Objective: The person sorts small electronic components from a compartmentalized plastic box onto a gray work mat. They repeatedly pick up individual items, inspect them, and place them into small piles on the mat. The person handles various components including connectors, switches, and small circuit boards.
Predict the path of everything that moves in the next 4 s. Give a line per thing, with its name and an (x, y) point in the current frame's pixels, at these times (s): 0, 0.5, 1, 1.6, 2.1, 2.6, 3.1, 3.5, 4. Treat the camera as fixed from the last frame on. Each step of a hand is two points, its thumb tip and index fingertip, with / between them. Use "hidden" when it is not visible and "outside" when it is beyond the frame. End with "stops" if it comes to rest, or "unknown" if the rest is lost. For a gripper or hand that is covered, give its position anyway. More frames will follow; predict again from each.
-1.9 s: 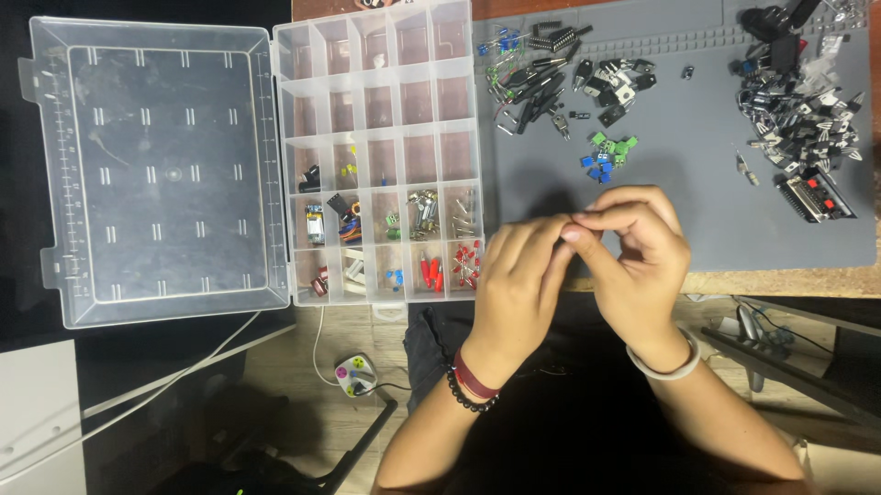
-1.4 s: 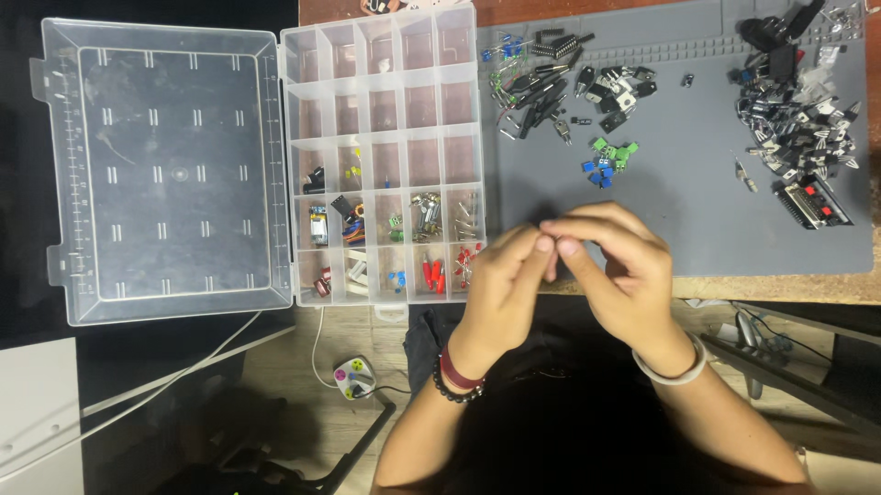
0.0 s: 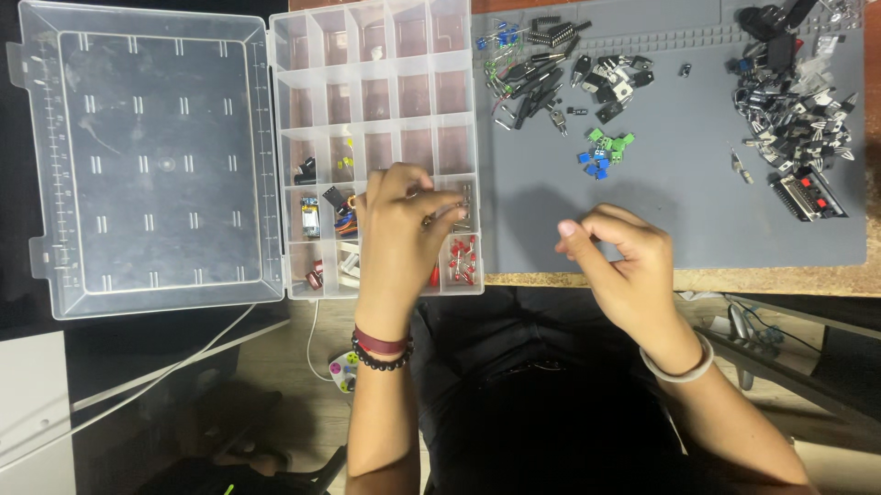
small diode with wire leads: (501, 122) (501, 122) (492, 122) (563, 165) (559, 220) (564, 213) (565, 218) (574, 214) (572, 214)
left hand: (460, 213)/(456, 202) (472, 224)/(472, 218) (487, 224)/(485, 220) (510, 219)/(510, 203) (560, 226)/(559, 215) (560, 223)/(556, 223) (559, 216)/(550, 244) (567, 217)/(563, 227) (558, 213)/(567, 233)
right hand: (561, 221)/(565, 258) (533, 169)/(532, 157) (508, 136)/(501, 126) (567, 162)/(580, 155) (559, 214)/(566, 213) (565, 212)/(566, 203) (571, 218)/(558, 235) (578, 206)/(571, 251) (574, 213)/(565, 213)

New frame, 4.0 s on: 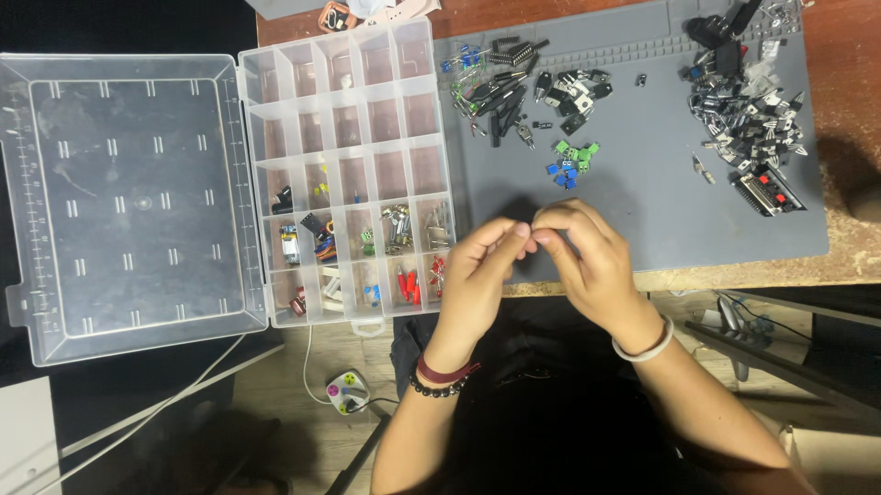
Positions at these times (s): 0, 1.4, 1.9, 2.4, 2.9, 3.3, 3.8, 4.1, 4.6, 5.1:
small diode with wire leads: (531, 230) (533, 229) (533, 232) (525, 229) (521, 232) (514, 228) (505, 241) (508, 243) (524, 234) (508, 237)
left hand: (522, 227)/(534, 246) (523, 230)/(529, 231) (528, 235)/(529, 238) (520, 231)/(522, 216) (518, 237)/(531, 207) (512, 235)/(520, 219) (503, 234)/(509, 231) (515, 242)/(523, 243) (522, 238)/(527, 229) (501, 227)/(506, 254)
right hand: (538, 226)/(530, 227) (546, 216)/(535, 239) (543, 224)/(531, 244) (534, 229)/(533, 217) (522, 228)/(512, 228) (517, 231)/(516, 231) (515, 239)/(505, 229) (518, 239)/(512, 234) (541, 224)/(531, 235) (518, 238)/(514, 233)

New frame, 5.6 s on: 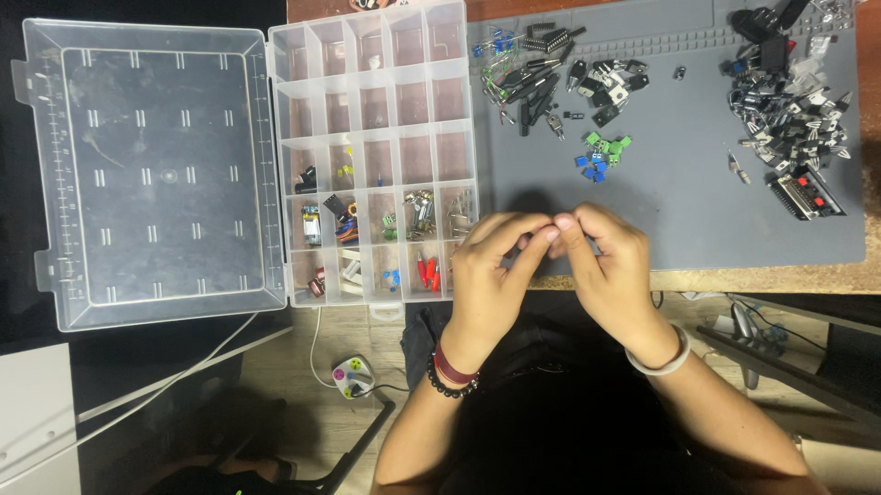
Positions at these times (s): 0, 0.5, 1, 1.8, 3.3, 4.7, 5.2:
small diode with wire leads: (555, 224) (460, 202) (461, 204) hidden hidden hidden hidden
small diode with wire leads: hidden hidden hidden hidden (602, 169) (576, 221) (573, 214)
left hand: (553, 231)/(553, 219) (454, 202)/(461, 192) (461, 210)/(458, 215) (462, 221)/(461, 234) (555, 225)/(553, 206) (573, 219)/(583, 235) (568, 226)/(570, 218)
right hand: (560, 214)/(556, 246) (546, 223)/(553, 260) (544, 197)/(550, 191) (520, 124)/(519, 114) (608, 170)/(606, 165) (578, 212)/(581, 227) (581, 203)/(578, 248)

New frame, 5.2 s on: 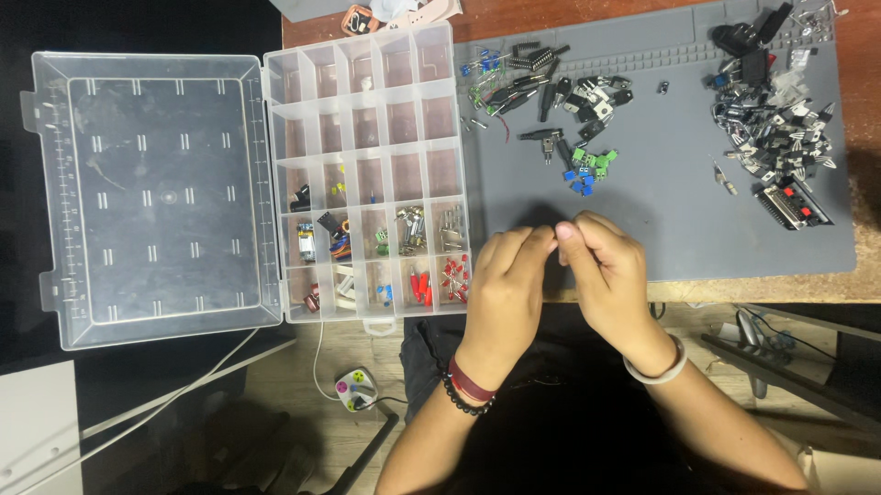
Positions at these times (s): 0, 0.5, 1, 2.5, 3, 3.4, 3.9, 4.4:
small diode with wire leads: (555, 231) (552, 242) (543, 236) (543, 238) (547, 234) (551, 241) (519, 246) (515, 254)
left hand: (550, 243)/(552, 235) (546, 244)/(554, 241) (538, 241)/(542, 234) (534, 238)/(539, 230) (540, 236)/(540, 233) (544, 245)/(547, 236) (509, 246)/(512, 239) (506, 249)/(517, 279)
right hand: (562, 220)/(562, 264) (560, 235)/(554, 244) (546, 234)/(550, 229) (552, 243)/(544, 234) (560, 228)/(540, 238) (552, 236)/(549, 260) (535, 246)/(521, 251) (524, 251)/(518, 261)

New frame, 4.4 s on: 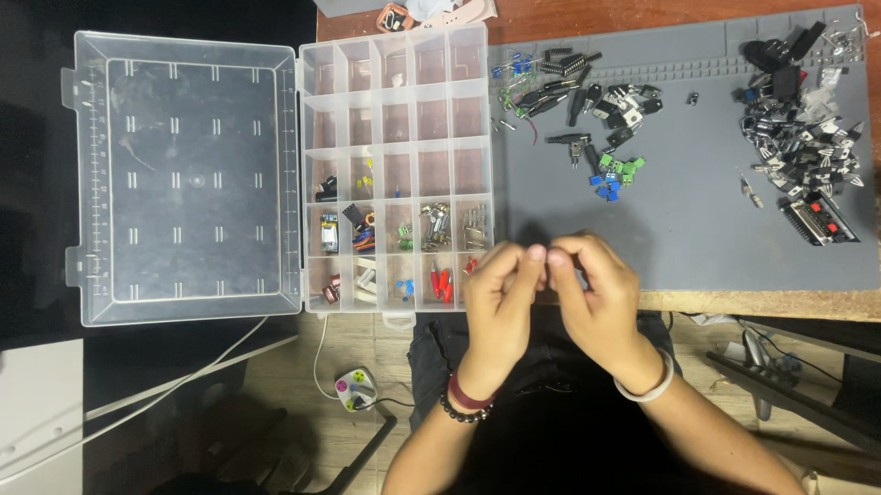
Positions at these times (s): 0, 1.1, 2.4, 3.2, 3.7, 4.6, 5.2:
small diode with wire leads: (545, 252) (558, 240) (551, 248) (478, 223) (462, 229) hidden hidden
small diode with wire leads: (497, 127) (497, 127) (497, 127) (497, 127) (495, 131) (581, 233) (576, 235)
left hand: (538, 246)/(546, 276) (553, 249)/(556, 237) (546, 245)/(547, 228) (473, 229)/(474, 218) (456, 239)/(454, 228) (578, 245)/(575, 221) (565, 228)/(563, 238)
right hand: (554, 249)/(547, 259) (563, 241)/(555, 247) (551, 263)/(564, 223) (531, 201)/(535, 187) (499, 141)/(495, 118) (583, 234)/(580, 221) (599, 220)/(576, 236)

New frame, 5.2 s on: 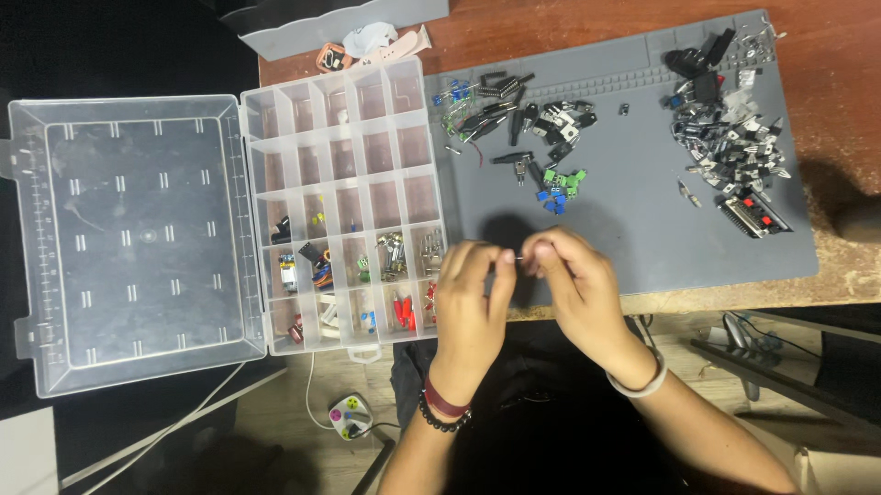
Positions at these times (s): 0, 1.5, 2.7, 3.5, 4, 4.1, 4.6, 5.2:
small diode with wire leads: (519, 257) (499, 265) (522, 266) (515, 268) (509, 271) stops
left hand: (506, 252)/(507, 261) (488, 254)/(501, 267) (517, 279)/(524, 253) (517, 273)/(516, 251) (515, 273)/(515, 251) stops
right hand: (539, 241)/(521, 257) (511, 262)/(505, 255) (522, 268)/(518, 270) (524, 263)/(512, 270) (512, 269)/(504, 265) stops

